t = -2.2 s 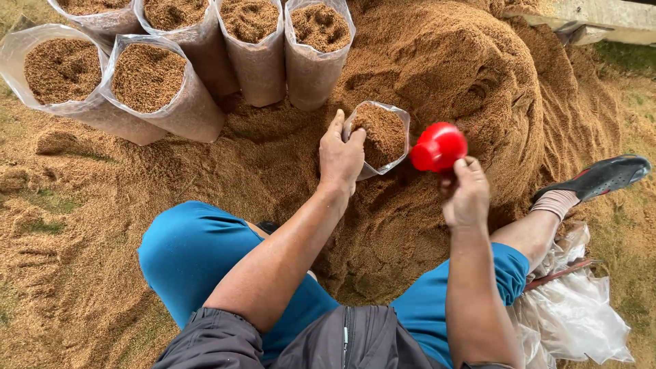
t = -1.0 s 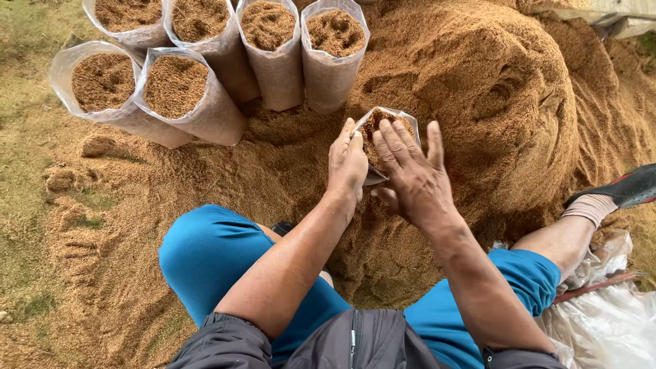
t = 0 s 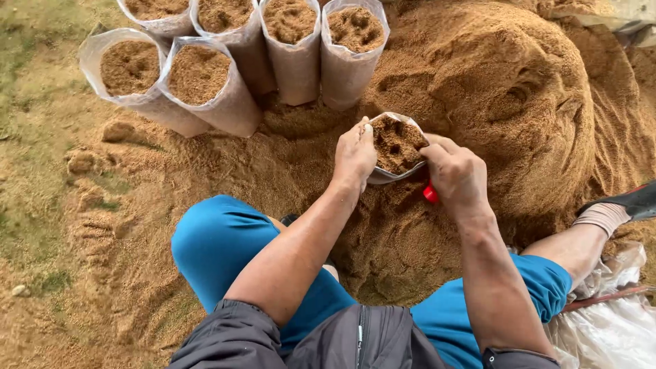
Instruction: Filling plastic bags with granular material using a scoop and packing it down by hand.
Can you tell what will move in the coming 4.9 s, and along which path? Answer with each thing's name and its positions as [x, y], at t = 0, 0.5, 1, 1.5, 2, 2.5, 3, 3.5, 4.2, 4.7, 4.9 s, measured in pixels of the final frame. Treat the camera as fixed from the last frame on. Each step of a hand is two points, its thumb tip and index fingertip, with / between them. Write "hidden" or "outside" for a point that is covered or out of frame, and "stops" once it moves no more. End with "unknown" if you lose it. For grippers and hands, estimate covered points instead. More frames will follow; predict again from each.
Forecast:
clear plastic bag full of brown granules: [396, 148] [314, 107] [266, 93] [267, 81] [272, 78] [271, 76] [266, 68] [267, 68] [272, 73] stops
left hand: [363, 129]/[365, 122] [283, 83]/[286, 86] [229, 59]/[231, 73] [266, 75]/[254, 75] [279, 101]/[277, 97] [278, 102]/[280, 98] [268, 91]/[276, 94] [273, 94]/[275, 94] [275, 97]/[275, 101] [279, 103]/[273, 98] [283, 110]/[278, 103]
right hand: [424, 150]/[422, 156] [344, 113]/[346, 117] [291, 103]/[293, 104] [297, 95]/[295, 96] [303, 130]/[313, 109] [304, 167]/[307, 153] [282, 170]/[301, 144] [274, 178]/[288, 155] [289, 168]/[304, 146] [286, 182]/[290, 156] [292, 169]/[297, 157]

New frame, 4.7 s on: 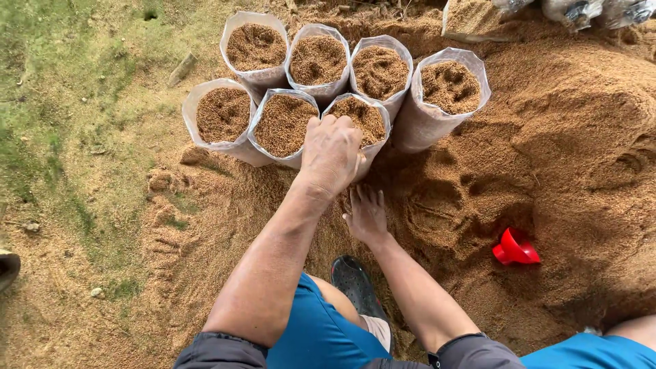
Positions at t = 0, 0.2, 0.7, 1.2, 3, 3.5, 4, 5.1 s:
clear plastic bag full of brown granules: [361, 125] [357, 125] [367, 139] [357, 147] stops
clear plastic bag with rolled rim: hidden hidden hidden hidden outside [533, 296] [526, 279] [485, 272]
left hand: [358, 151]/[352, 145] [360, 158]/[357, 150] [371, 145]/[355, 138] [425, 139]/[430, 84] outside/[590, 353] [553, 347]/[548, 313] [526, 293]/[530, 294] [482, 249]/[476, 244]
right hand: [346, 214]/[353, 188] [353, 203]/[360, 190] [372, 243]/[373, 220] [589, 309]/[622, 289] outside [572, 296]/[563, 278] [533, 292]/[561, 270] [512, 275]/[500, 261]

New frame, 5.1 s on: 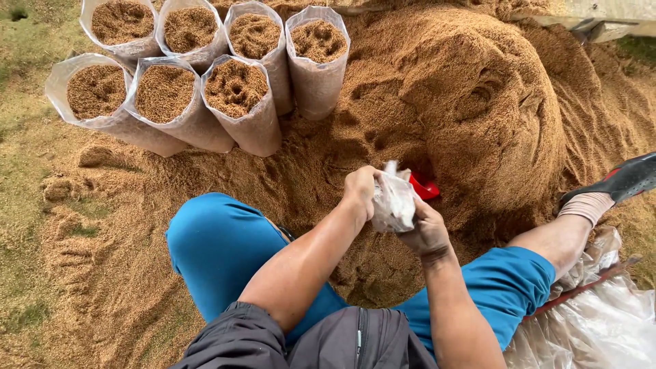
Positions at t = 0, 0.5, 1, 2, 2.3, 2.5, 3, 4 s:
clear plastic bag with rolled rim: [393, 200] [388, 196] [399, 182] [385, 188] [382, 187] [390, 182] [402, 171] [400, 168]
left hand: [384, 180]/[381, 180] [390, 171]/[382, 170] [389, 173]/[377, 174] [366, 168]/[368, 173] [366, 162]/[363, 166] [387, 173]/[370, 164] [387, 181]/[391, 179] [381, 177]/[393, 172]
right hand: [412, 195]/[401, 187] [395, 197]/[391, 205] [409, 177]/[398, 195] [410, 175]/[404, 173] [404, 176]/[399, 171] [407, 173]/[404, 167] [400, 160]/[418, 151] [386, 179]/[381, 175]

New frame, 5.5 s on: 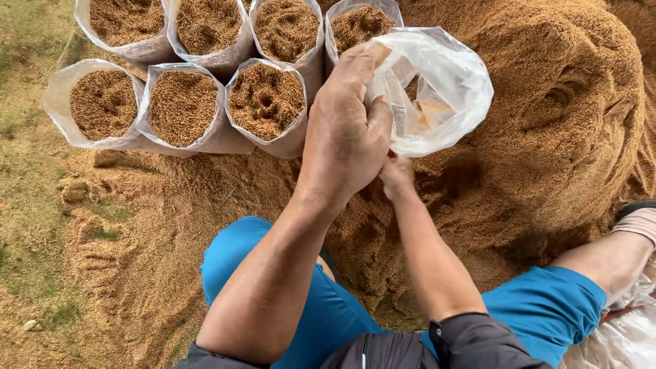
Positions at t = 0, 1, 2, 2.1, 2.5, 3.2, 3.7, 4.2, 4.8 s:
red plastic scoop: [393, 153] [410, 128] [407, 175] [406, 176] [383, 195] [409, 180] [395, 146] [404, 163] [414, 184]
clear plastic bag with rolled rim: [428, 92] [436, 90] [434, 114] [436, 116] [433, 123] [434, 121] [427, 127] [429, 130] [422, 139]
left hand: [373, 107]/[381, 52] [382, 109]/[389, 50] [379, 127]/[388, 74] [382, 127]/[390, 75] [381, 131]/[392, 82] [378, 133]/[392, 82] [377, 136]/[388, 89] [379, 136]/[391, 90] [374, 142]/[388, 97]
right hand: [383, 161]/[387, 150] [395, 170]/[398, 164] [419, 172]/[421, 172] [417, 174]/[419, 172] [392, 194]/[396, 190] [418, 178]/[417, 184] [413, 159]/[418, 160] [323, 202]/[321, 205] [423, 186]/[419, 183]

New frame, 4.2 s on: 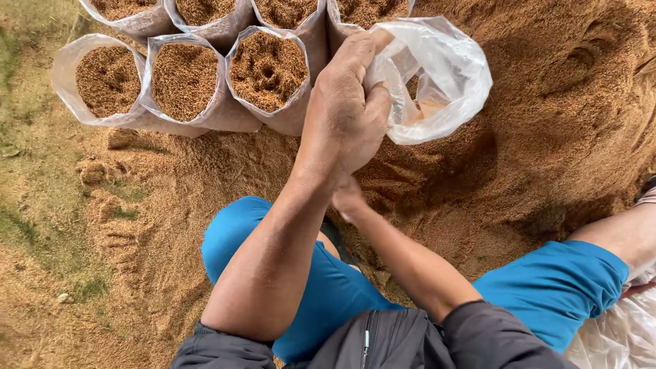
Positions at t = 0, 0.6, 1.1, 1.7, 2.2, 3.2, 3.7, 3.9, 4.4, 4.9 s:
red plastic scoop: [410, 130] [420, 151] [408, 147] [388, 159] [352, 192] [419, 171] [443, 172] [492, 202] [496, 183] [491, 173]
clear plastic bag with rolled rim: [428, 80] [422, 92] [410, 87] [409, 89] [417, 97] [390, 108] [415, 145] [434, 153] [450, 148] [463, 142]
left hand: [374, 90]/[386, 37] [371, 99]/[385, 47] [365, 94]/[374, 41] [364, 97]/[375, 48] [369, 102]/[385, 54] [347, 113]/[369, 72] [381, 139]/[402, 110] [405, 146]/[427, 122] [428, 147]/[437, 117] [443, 141]/[458, 113]
right hand: [327, 174]/[326, 177] [431, 154]/[428, 151] [424, 151]/[419, 151] [401, 163]/[400, 158] [367, 192]/[366, 185] [434, 171]/[431, 166] [455, 172]/[459, 163] [497, 204]/[503, 193] [499, 184]/[502, 181] [493, 182]/[499, 182]

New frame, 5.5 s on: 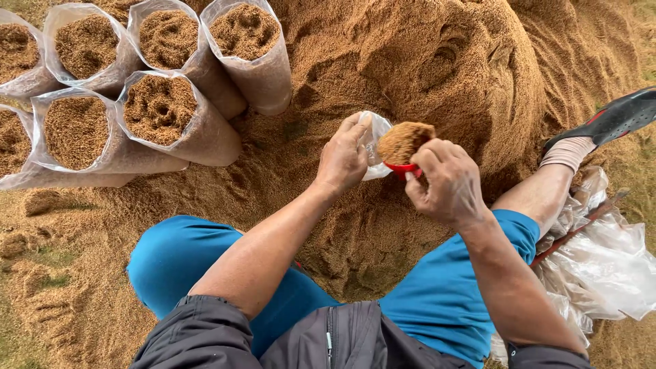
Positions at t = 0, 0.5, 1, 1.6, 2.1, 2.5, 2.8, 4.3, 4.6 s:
red plastic scoop: [404, 164] [373, 163] [415, 144] [384, 164] [412, 195] [412, 171] [410, 170] [417, 139] [417, 122]
clear plastic bag with rolled rim: [373, 146] [368, 172] [361, 135] [355, 120] [382, 129] [389, 128] [400, 127] [400, 132] [404, 152]
left hand: [355, 149]/[369, 118] [348, 150]/[370, 122] [331, 143]/[343, 105] [324, 128]/[327, 91] [351, 134]/[359, 100] [371, 131]/[372, 116] [383, 129]/[385, 112] [378, 136]/[390, 130] [378, 135]/[389, 128]
right hand: [412, 169]/[416, 164] [390, 161]/[382, 155] [429, 148]/[424, 147] [389, 168]/[386, 169] [415, 197]/[419, 192] [416, 170]/[416, 166] [410, 171]/[414, 169] [439, 127]/[426, 128] [448, 120]/[438, 118]

